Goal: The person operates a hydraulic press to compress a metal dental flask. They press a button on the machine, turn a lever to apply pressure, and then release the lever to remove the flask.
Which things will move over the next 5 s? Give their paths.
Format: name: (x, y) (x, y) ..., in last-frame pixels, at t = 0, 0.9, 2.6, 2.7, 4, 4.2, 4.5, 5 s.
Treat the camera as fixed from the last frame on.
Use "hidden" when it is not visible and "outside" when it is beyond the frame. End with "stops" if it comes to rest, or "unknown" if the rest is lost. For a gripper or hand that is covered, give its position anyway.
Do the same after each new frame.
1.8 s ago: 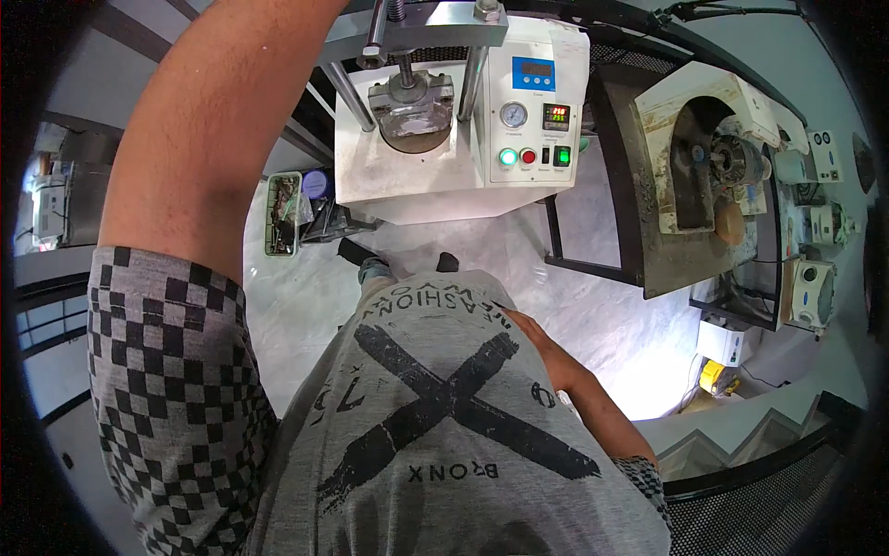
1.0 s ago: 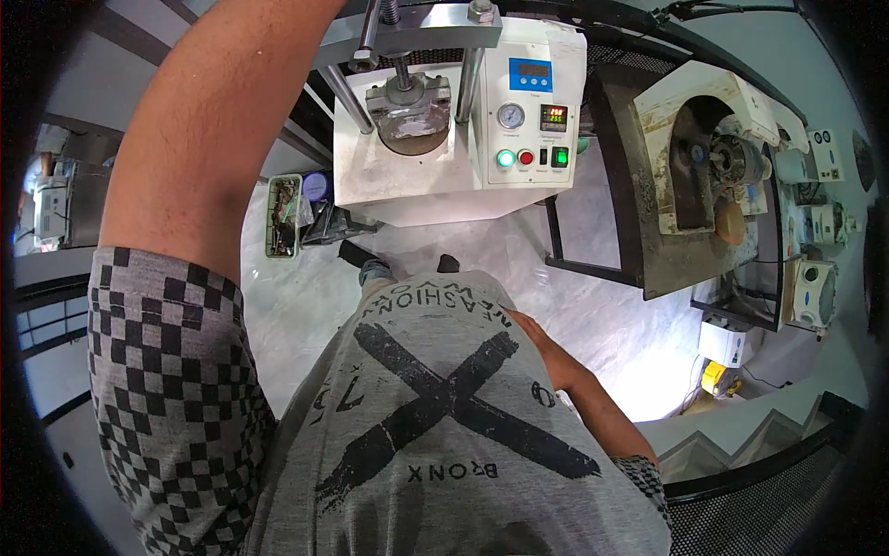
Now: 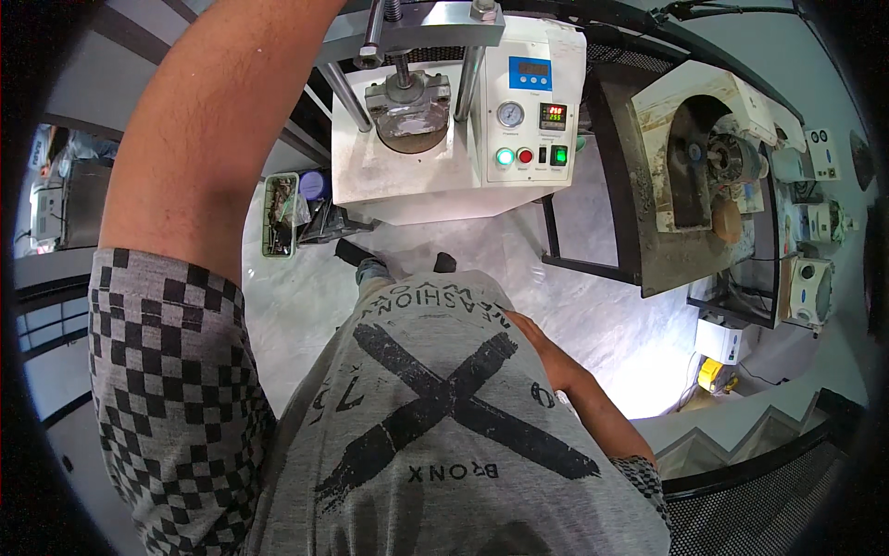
metal press screw handle: (375, 26) (388, 10) (405, 22) (405, 21) (385, 19) stops

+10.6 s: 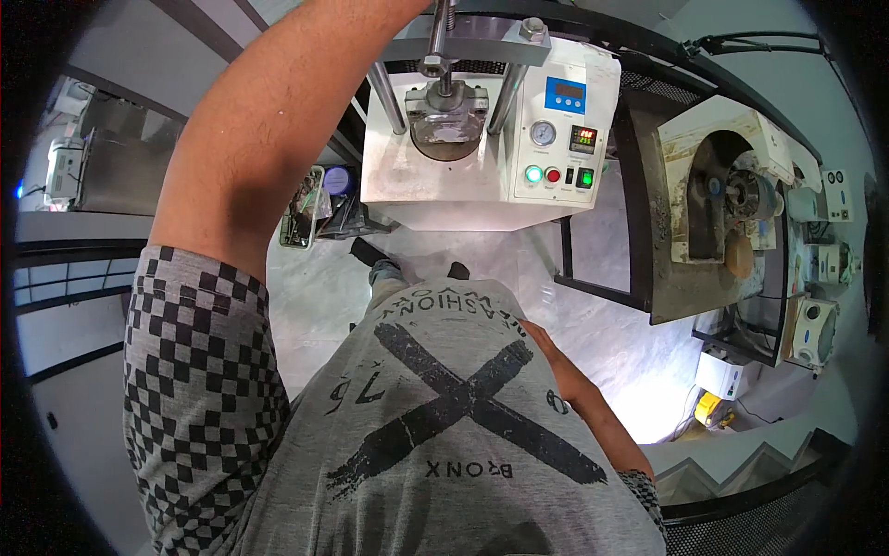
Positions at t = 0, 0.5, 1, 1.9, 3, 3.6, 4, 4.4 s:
metal press screw handle: (439, 31) (435, 29) (433, 25) (434, 18) stops

